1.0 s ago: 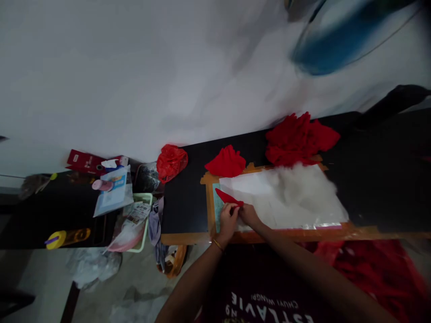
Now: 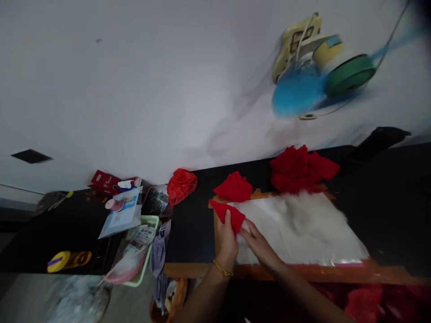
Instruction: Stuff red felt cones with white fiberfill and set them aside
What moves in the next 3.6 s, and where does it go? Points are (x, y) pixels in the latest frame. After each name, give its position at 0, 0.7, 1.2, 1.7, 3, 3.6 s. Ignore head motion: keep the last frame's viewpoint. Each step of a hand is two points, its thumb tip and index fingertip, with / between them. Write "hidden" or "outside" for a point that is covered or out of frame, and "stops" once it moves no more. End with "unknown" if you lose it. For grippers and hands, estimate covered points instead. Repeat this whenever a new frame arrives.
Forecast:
red felt cone: (230, 215) (250, 215) (239, 210) (249, 215) (255, 223) (256, 231)
wad of white fiberfill: (245, 230) (260, 236) (252, 219) hidden hidden hidden
left hand: (228, 211)/(224, 205) (256, 219)/(246, 207) (242, 203)/(241, 199) (253, 211)/(250, 205) (261, 217)/(252, 212) (254, 214)/(246, 208)
right hand: (240, 228)/(238, 216) (252, 222)/(247, 214) (249, 221)/(242, 210) (251, 226)/(240, 217) (255, 234)/(244, 227) (255, 241)/(244, 233)

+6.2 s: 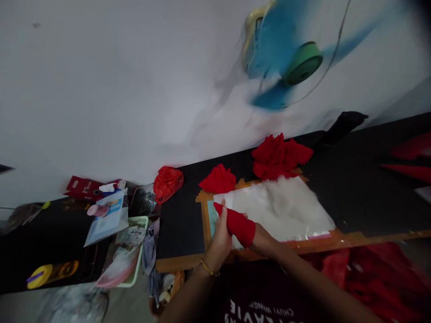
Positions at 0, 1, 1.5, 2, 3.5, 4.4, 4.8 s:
red felt cone: (238, 224) (231, 206) (230, 196) (226, 203) (225, 202) (228, 206) (227, 212)
left hand: (227, 207)/(229, 202) (232, 195)/(233, 193) unknown
right hand: (242, 236)/(235, 234) (238, 219)/(238, 213) (235, 212)/(231, 202) (239, 217)/(234, 207) (236, 206)/(231, 208) (238, 213)/(230, 210) (235, 221)/(226, 214)

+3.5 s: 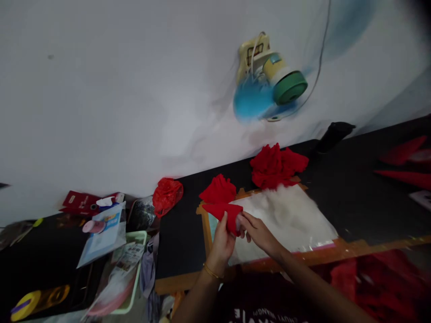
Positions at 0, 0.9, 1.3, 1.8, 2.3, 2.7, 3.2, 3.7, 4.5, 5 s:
red felt cone: (227, 214) (230, 218) (230, 224) (232, 224) (231, 222) (231, 227) (235, 228) (237, 226) (238, 224) (242, 224)
wad of white fiberfill: (238, 222) hidden hidden hidden (234, 224) (235, 233) (237, 234) (240, 235) (243, 240) (247, 237)
left hand: (227, 211)/(235, 213) (226, 214)/(236, 211) (223, 218)/(232, 215) (229, 219)/(237, 217) (221, 216)/(233, 212) (225, 217)/(232, 216) (234, 222)/(234, 220) (242, 230)/(233, 221) (239, 230)/(237, 223) (236, 234)/(239, 222)
right hand: (238, 218)/(234, 220) (241, 225)/(232, 222) (238, 234)/(228, 226) (238, 237)/(230, 229) (248, 222)/(247, 213) (242, 227)/(237, 222) (248, 226)/(239, 218) (245, 229)/(239, 220) (246, 236)/(241, 228) (248, 229)/(244, 222)

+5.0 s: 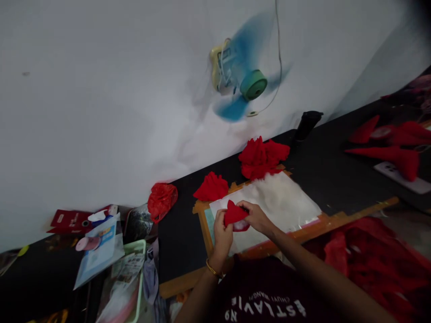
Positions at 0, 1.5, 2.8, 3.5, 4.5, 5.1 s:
left hand: (230, 223)/(231, 212) (234, 219)/(230, 208) (235, 221)/(233, 208) (235, 217)/(236, 215) (238, 218)/(238, 213) (241, 217)/(241, 213)

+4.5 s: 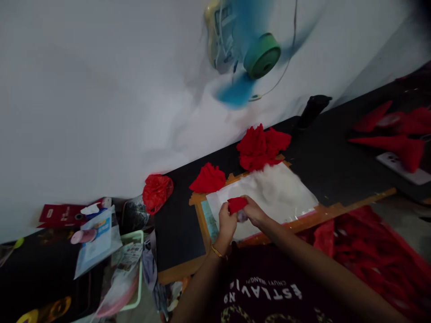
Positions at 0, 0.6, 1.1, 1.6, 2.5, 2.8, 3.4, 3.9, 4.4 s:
red felt cone: (236, 205) (236, 207) (233, 211) (226, 210) (227, 204) (227, 207) (227, 213) (221, 206) (223, 203)
wad of white fiberfill: (241, 215) (240, 218) hidden hidden hidden hidden hidden (231, 208) hidden
left hand: (235, 213)/(235, 207) (238, 212)/(238, 207) (231, 217)/(232, 211) (217, 196)/(222, 197) (222, 197)/(222, 193) (225, 197)/(221, 194) (218, 198)/(229, 198) (214, 200)/(219, 196) (228, 206)/(224, 198)

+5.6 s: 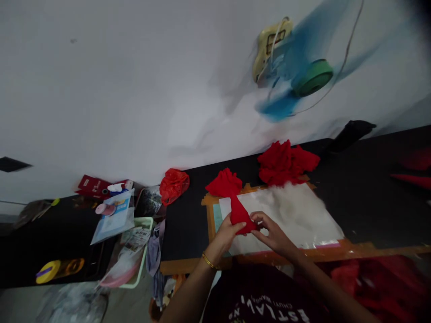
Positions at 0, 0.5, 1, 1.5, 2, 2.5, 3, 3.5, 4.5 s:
red felt cone: (240, 217) (249, 223) (261, 217) (282, 226) outside hidden hidden hidden hidden
red felt cone: hidden hidden hidden hidden hidden hidden (220, 183) (233, 217) (247, 225)
tuft of white fiberfill: hidden hidden hidden hidden hidden hidden (278, 202) (262, 204) (252, 219)
left hand: (247, 223)/(244, 214) (250, 231)/(250, 227) (262, 235)/(259, 216) (261, 237)/(254, 219) (244, 250)/(244, 241) (223, 225)/(225, 220) (224, 195)/(228, 193) (226, 218)/(232, 211) (246, 218)/(246, 219)
right hand: (255, 227)/(252, 220) (248, 208)/(240, 209) (264, 211)/(260, 220) (285, 222)/(276, 223) (423, 185)/(406, 191) (237, 213)/(234, 213) (277, 212)/(272, 204) (259, 205)/(258, 205) (259, 219)/(254, 218)

